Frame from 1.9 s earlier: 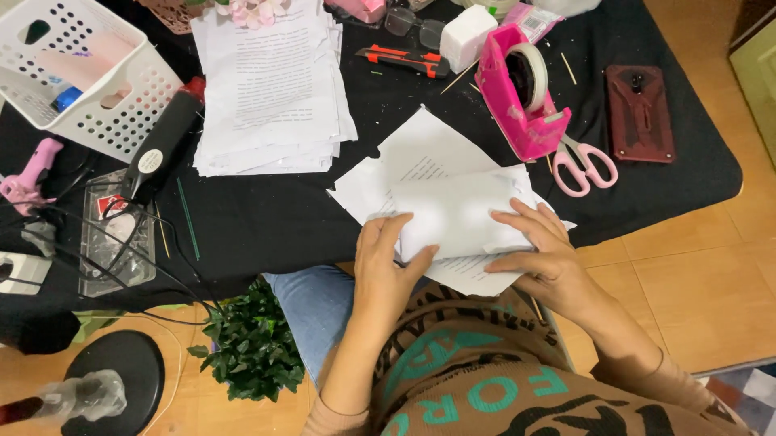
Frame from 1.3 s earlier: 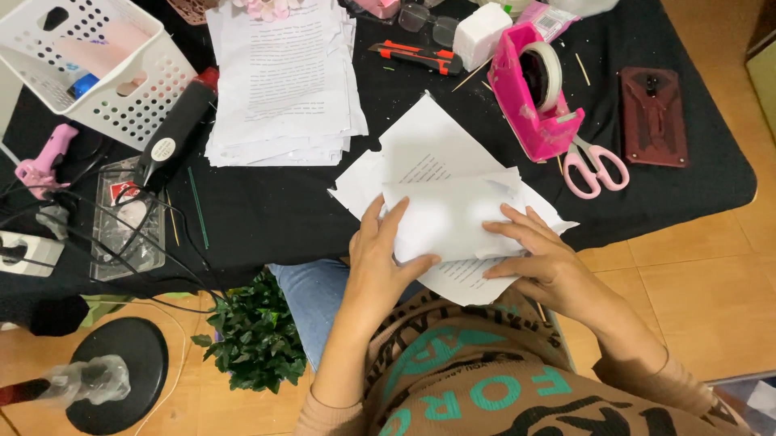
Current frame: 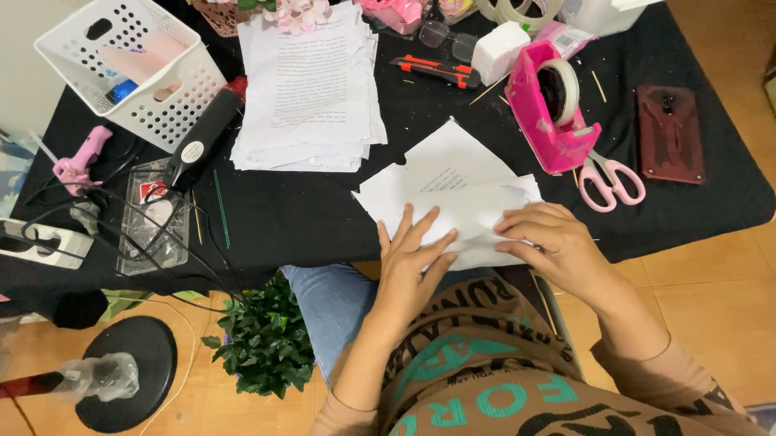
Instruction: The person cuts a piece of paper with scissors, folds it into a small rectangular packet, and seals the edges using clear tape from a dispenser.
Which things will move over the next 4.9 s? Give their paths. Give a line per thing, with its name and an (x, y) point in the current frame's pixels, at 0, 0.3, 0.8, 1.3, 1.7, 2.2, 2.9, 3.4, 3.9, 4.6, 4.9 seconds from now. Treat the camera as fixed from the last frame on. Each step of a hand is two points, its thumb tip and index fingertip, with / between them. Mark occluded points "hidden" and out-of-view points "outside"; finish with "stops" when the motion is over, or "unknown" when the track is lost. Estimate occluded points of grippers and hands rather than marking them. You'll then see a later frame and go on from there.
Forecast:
white paper packet: (456, 207) (457, 204) (457, 197) (460, 196) (459, 194) (458, 195) (459, 195) (472, 198) (471, 196) (483, 199) (483, 203)
pink tape dispenser: (549, 110) (549, 110) (549, 110) (549, 110) (549, 110) (549, 110) (549, 110) (549, 110) (540, 102) (520, 108) (520, 108)
left hand: (455, 255)/(456, 234) (451, 241)/(454, 229) (480, 247)/(487, 220) (465, 238)/(477, 219) (462, 237)/(472, 217) (458, 233)/(456, 221) (464, 226)/(464, 220) (469, 230)/(468, 217) (500, 258)/(471, 217) (479, 207)/(480, 182) (464, 216)/(481, 173)
right hand: (497, 246)/(500, 244) (491, 219)/(505, 217) (496, 214)/(498, 210) (467, 134)/(470, 102) (465, 122)/(470, 118) (485, 225)/(468, 217) (482, 248)/(475, 234) (602, 138)/(606, 123) (559, 143)/(598, 79) (542, 109)/(547, 106) (602, 90)/(595, 87)

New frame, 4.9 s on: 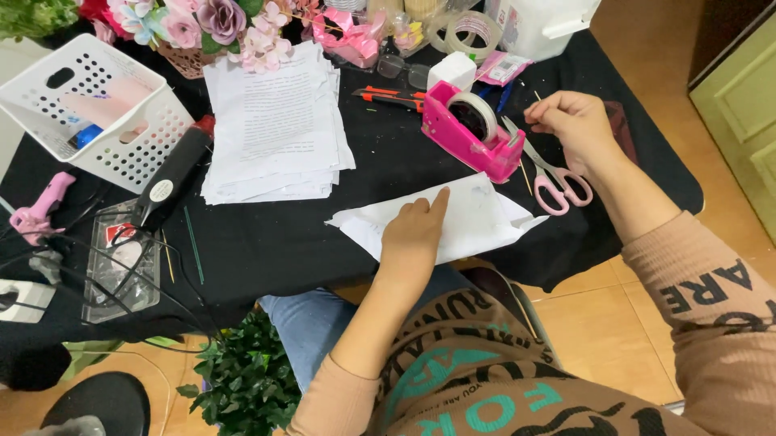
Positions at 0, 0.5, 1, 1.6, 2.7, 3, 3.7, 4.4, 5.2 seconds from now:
left hand: (430, 236)/(442, 194) (433, 224)/(450, 184) (434, 223)/(474, 146) (435, 227)/(472, 138) (435, 227)/(472, 137) (437, 223)/(470, 139) (445, 234)/(437, 223) (449, 237)/(436, 222) (453, 245)/(436, 221)
right hand: (538, 114)/(532, 112) (505, 126)/(507, 119) (497, 131)/(503, 134) (501, 127)/(505, 136) (514, 149)/(519, 153) (526, 159)/(531, 159) (475, 256)/(471, 254) (470, 244)/(455, 246) (489, 275)/(477, 274)

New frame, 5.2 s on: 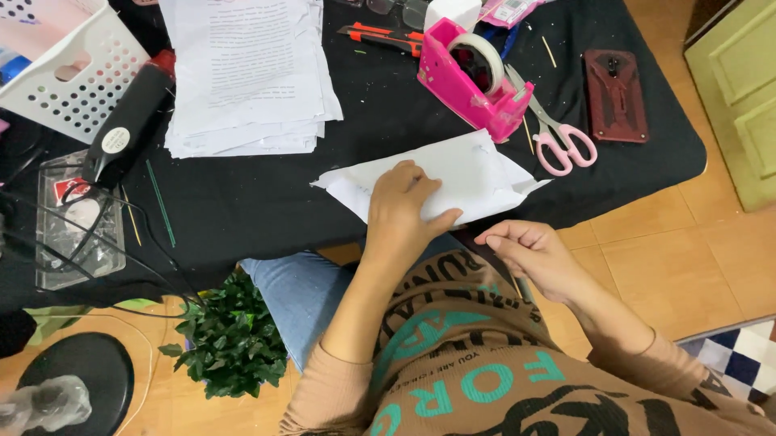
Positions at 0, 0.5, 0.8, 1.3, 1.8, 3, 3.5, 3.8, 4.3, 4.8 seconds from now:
white paper packet: (444, 180) (441, 183) (437, 191) (420, 182) (412, 172) (410, 173) (410, 167) (410, 160) (403, 154) (408, 142)
left hand: (456, 209)/(438, 182) (429, 232)/(442, 190) (405, 207)/(427, 178) (374, 197)/(398, 165) (426, 230)/(434, 205) (417, 256)/(414, 254) (418, 248)/(412, 249) (421, 241)/(413, 236) (418, 238)/(417, 237) (411, 223)/(410, 218)
right hand: (492, 241)/(479, 240) (539, 196)/(532, 188) (531, 197)/(524, 180) (488, 209)/(468, 186) (427, 264)/(426, 264) (430, 262)/(424, 258) (424, 245)/(419, 239) (423, 235)/(415, 235) (420, 229)/(417, 228) (415, 202)/(413, 191)

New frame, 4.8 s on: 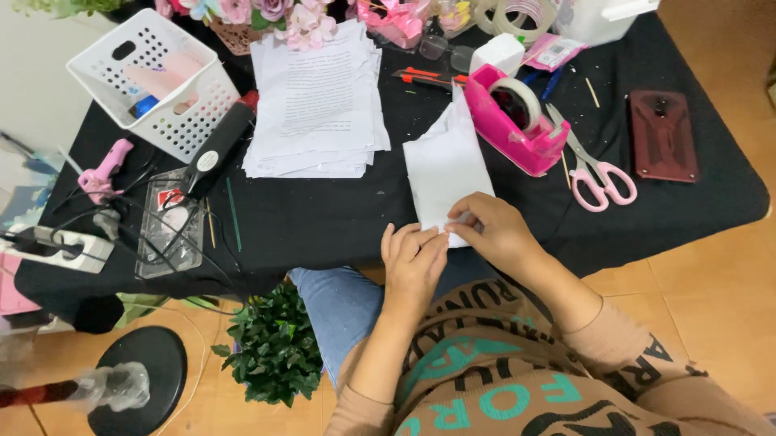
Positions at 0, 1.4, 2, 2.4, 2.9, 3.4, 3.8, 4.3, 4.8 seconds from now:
white paper packet: (449, 170) (455, 179) (451, 179) (451, 178) (448, 178) (447, 177) (445, 177) (439, 176) (429, 172)
pink tape dispenser: (514, 121) (514, 129) (507, 129) (505, 129) (501, 138) (501, 140) (481, 133) stops
left hand: (446, 243)/(446, 238) (451, 232)/(449, 232) (450, 232)/(448, 233) (450, 232)/(448, 234) (450, 232)/(448, 234) (450, 233)/(448, 234) (449, 233)/(446, 232) (439, 227)/(429, 218) (433, 226)/(426, 220)
right hand: (451, 224)/(451, 214) (557, 119)/(552, 119) (559, 129)/(557, 125) (559, 143)/(563, 144) (541, 143)/(552, 157) (538, 148)/(547, 154) (545, 152)/(550, 153) (503, 210)/(501, 200) (445, 220)/(441, 221)

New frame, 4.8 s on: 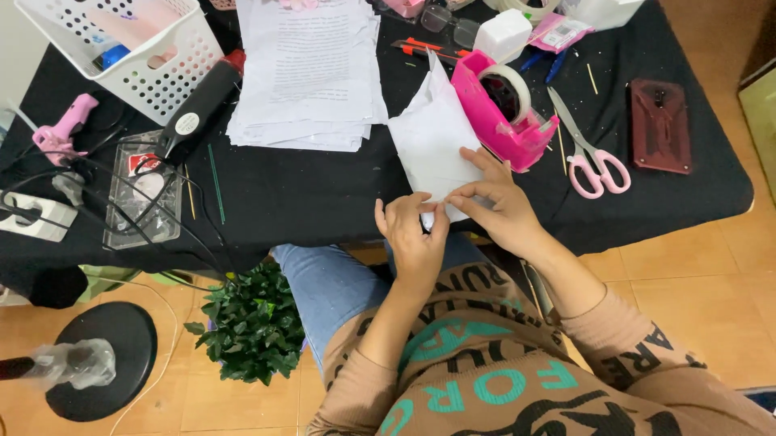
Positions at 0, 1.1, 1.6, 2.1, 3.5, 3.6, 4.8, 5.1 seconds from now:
white paper packet: (438, 148) (434, 147) (433, 144) (432, 147) (536, 167) (521, 175) (444, 186) (435, 187)
left hand: (438, 205)/(432, 198) (440, 211)/(448, 207) (437, 210)/(449, 208) (436, 211)/(451, 211) (528, 290)/(481, 210) (538, 282)/(485, 187) (452, 271)/(406, 228) (452, 280)/(451, 239)
right hand: (452, 199)/(448, 200) (473, 193)/(448, 189) (469, 193)/(446, 182) (436, 183)/(441, 140) (478, 223)/(502, 226) (474, 244)/(495, 234) (451, 247)/(440, 209) (460, 228)/(435, 208)

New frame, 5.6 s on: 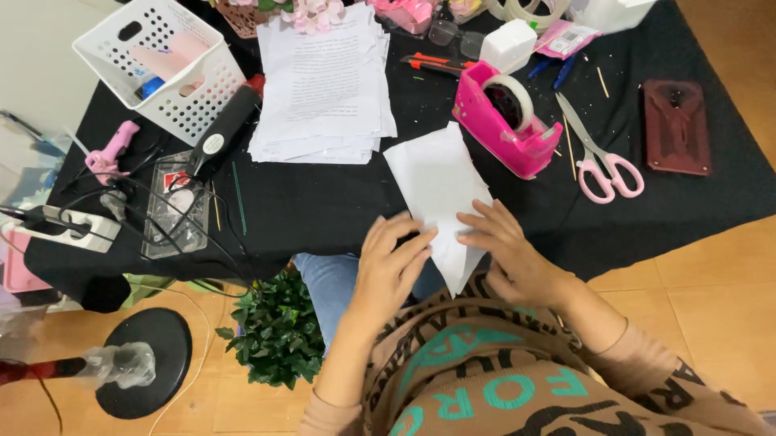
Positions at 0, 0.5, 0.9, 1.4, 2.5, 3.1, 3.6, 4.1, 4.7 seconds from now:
white paper packet: (441, 196) (441, 188) (441, 184) (439, 177) (443, 191) (444, 189) (442, 189) (440, 184) (436, 174)
left hand: (429, 252)/(435, 234) (459, 242)/(470, 218) (460, 241)/(470, 217) (462, 252)/(464, 233) (462, 245)/(461, 210) (461, 238)/(459, 206) (463, 242)/(464, 212) (465, 255)/(465, 215) (442, 222)/(452, 224)
right hand: (491, 263)/(457, 239) (453, 272)/(452, 266) (453, 259)/(453, 250) (455, 244)/(446, 234) (465, 285)/(468, 260) (451, 297)/(464, 294) (455, 286)/(451, 254) (449, 246)/(448, 242) (441, 218)/(444, 205)

